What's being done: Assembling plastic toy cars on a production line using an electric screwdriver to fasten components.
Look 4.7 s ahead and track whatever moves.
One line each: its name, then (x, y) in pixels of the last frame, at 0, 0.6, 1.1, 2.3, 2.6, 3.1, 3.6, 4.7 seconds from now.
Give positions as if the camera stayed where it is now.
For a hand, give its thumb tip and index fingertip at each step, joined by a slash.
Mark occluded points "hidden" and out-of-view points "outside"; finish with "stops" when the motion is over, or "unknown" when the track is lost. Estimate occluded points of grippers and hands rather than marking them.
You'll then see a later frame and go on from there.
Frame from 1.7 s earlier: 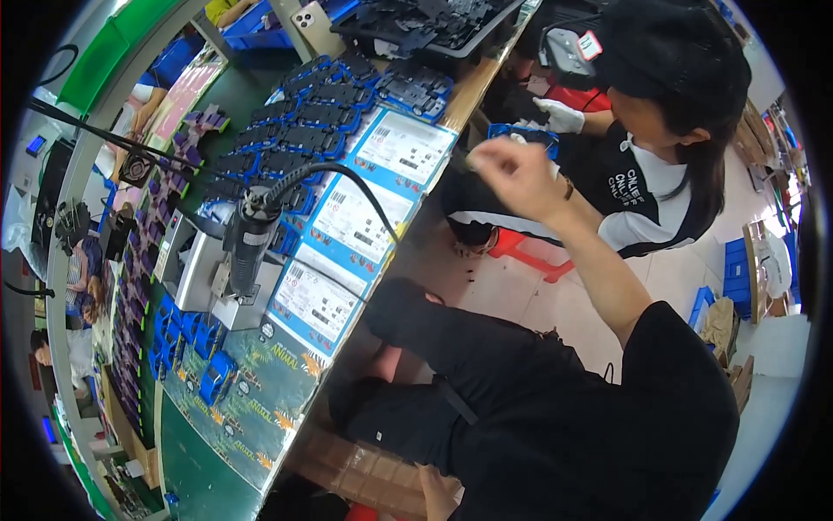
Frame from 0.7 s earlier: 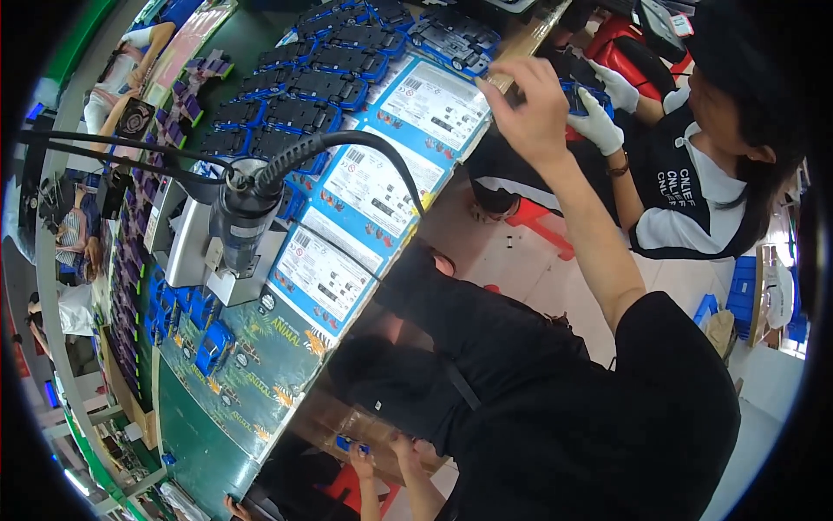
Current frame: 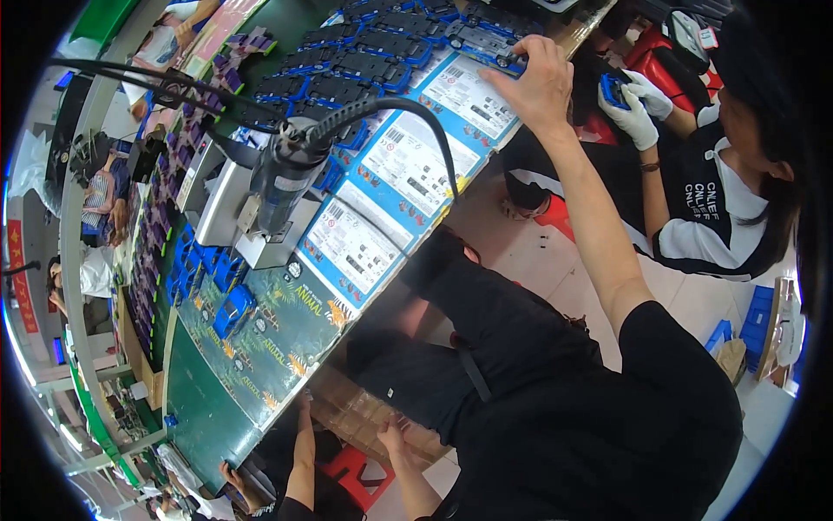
blue toy car: (487, 46) (533, 214) (392, 370) (417, 369) (392, 366) (395, 371) (396, 367) (423, 359)
left hand: (392, 414)/(395, 416) (498, 308)/(480, 283) (382, 362)/(387, 340) (420, 354)/(412, 340) (386, 359)/(386, 343) (389, 376)/(385, 352) (383, 362)/(384, 345) (436, 350)/(432, 344)
right hand: (492, 72)/(518, 51) (554, 238)/(581, 221) (441, 400)/(434, 367) (403, 346)/(401, 342) (425, 371)/(421, 351) (420, 383)/(423, 365) (425, 370)/(429, 358) (413, 364)/(412, 339)

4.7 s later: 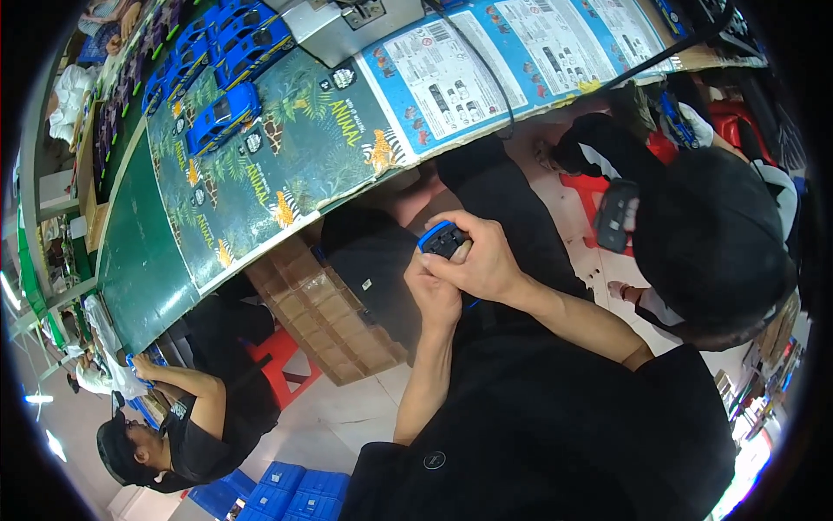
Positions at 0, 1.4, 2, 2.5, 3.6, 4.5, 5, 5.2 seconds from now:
blue toy car: (450, 254) (417, 250) (415, 258) (418, 260) (416, 264) (450, 244) (467, 215) (428, 192)
left hand: (458, 250)/(453, 241) (374, 269)/(381, 235) (375, 239)/(385, 227) (380, 236)/(392, 230) (425, 245)/(416, 233) (456, 230)/(448, 217) (476, 216)/(462, 181) (431, 178)/(418, 141)
right hand: (427, 257)/(433, 225) (426, 271)/(432, 230) (416, 265)/(424, 255) (423, 266)/(426, 259) (430, 248)/(427, 224) (428, 229)/(421, 219) (447, 192)/(433, 177) (424, 133)/(417, 119)

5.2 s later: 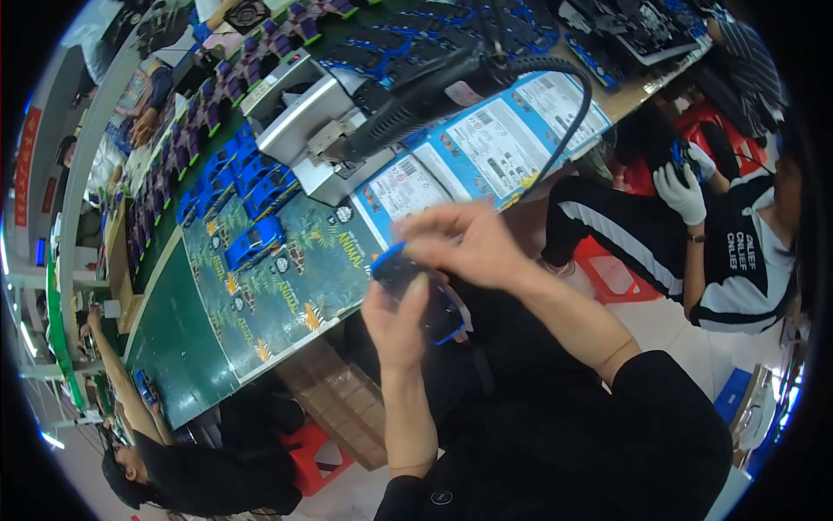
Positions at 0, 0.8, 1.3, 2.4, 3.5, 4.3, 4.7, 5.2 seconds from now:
blue toy car: (419, 294) (365, 252) (367, 248) (367, 248) (341, 245) (345, 240) (342, 243) (340, 244)
black electric screwdriver: (423, 102) (275, 79) (406, 103) (416, 125) (364, 112) (390, 139) (393, 162) (381, 173)
left hand: (419, 284)/(408, 256) (358, 226)/(360, 217) (370, 220)/(372, 212) (357, 221)/(358, 214) (346, 234)/(321, 216) stops
right hand: (409, 253)/(404, 241) (202, 121)/(239, 117) (312, 92)/(317, 98) (334, 141)/(349, 143) (280, 98)/(297, 98) (283, 120)/(298, 133) (289, 208)/(310, 198) (273, 232)/(295, 217)

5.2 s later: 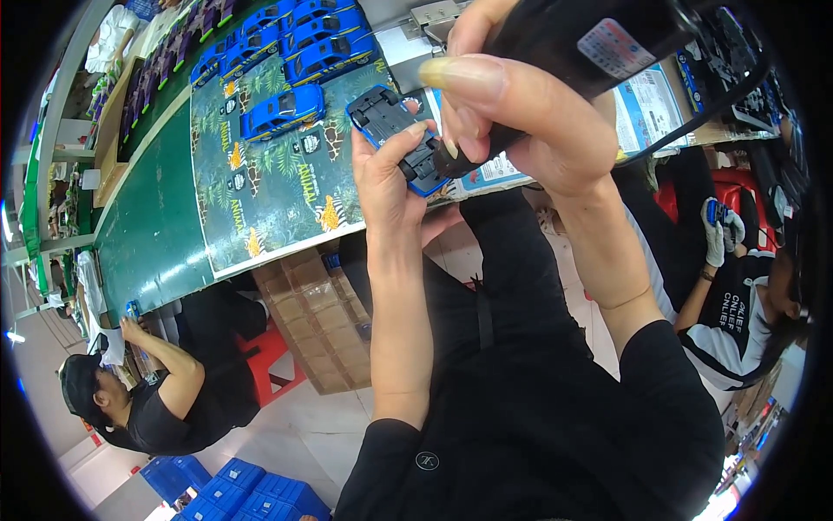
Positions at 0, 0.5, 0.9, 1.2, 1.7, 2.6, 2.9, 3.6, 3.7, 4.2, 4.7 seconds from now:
blue toy car: (398, 139) (404, 134) (406, 139) (404, 139) (404, 139) (402, 139) (399, 137) (418, 131) (421, 130) (543, 209) (638, 233)
black electric screwdriver: (553, 72) (580, 65) outside outside outside (543, 80) (549, 65) (619, 79) (607, 76) (597, 40) (597, 40)
left hand: (418, 129)/(386, 99) (422, 122)/(390, 95) (421, 127)/(393, 101) (421, 127)/(391, 102) (418, 127)/(392, 100) (417, 130)/(393, 98) (407, 124)/(391, 93) (326, 110)/(401, 90) (331, 105)/(405, 86) (570, 239)/(536, 154) (646, 233)/(624, 193)
right hand: (438, 58)/(451, 62) (444, 42)/(497, 37) unknown

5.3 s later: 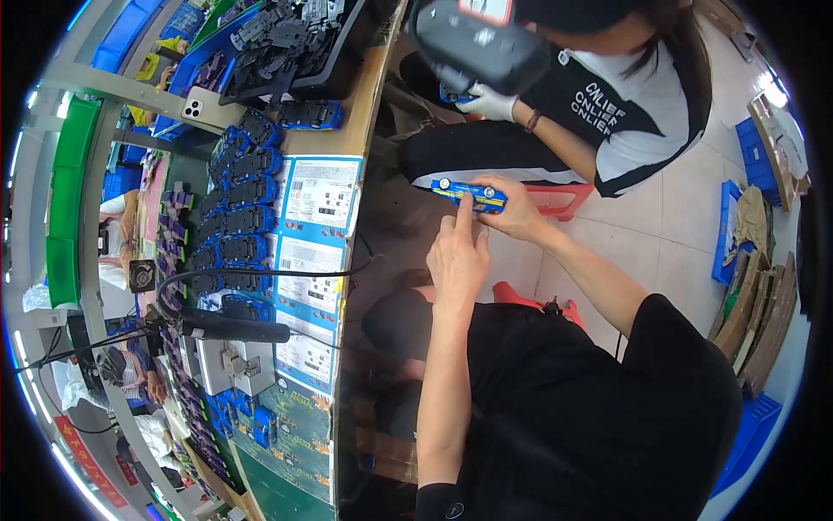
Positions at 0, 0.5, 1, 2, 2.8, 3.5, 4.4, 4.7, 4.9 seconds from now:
blue toy car: (469, 195) (486, 219) (469, 231) (456, 172) (454, 290) (422, 390) (402, 435) (408, 426) (411, 422)
left hand: (483, 236)/(463, 196) (465, 245)/(457, 216) (466, 260)/(455, 235) (273, 504)/(376, 509) (448, 309)/(432, 285) (436, 401)/(405, 389) (417, 445)/(394, 439) (421, 437)/(394, 431) (424, 430)/(396, 425)
right hand: (481, 218)/(473, 191) (481, 230)/(473, 203) (482, 247)/(471, 219) (461, 201)/(463, 170) (476, 301)/(450, 274) (442, 400)/(415, 386) (429, 440)/(381, 422) (421, 431)/(394, 418) (422, 427)/(394, 415)

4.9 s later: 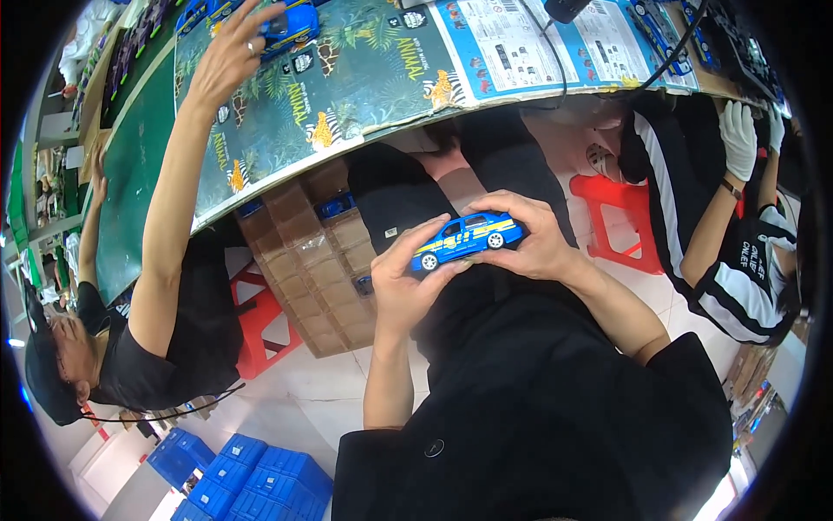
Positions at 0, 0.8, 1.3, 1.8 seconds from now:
blue toy car: (466, 241) (467, 232) (397, 277) (365, 269)
left hand: (459, 264)/(439, 224) (465, 252)/(445, 220) (385, 277)/(391, 259) (372, 281)/(356, 267)
right hand: (470, 259)/(467, 213) (477, 251)/(475, 211) (421, 283)/(388, 246) (457, 230)/(443, 202)

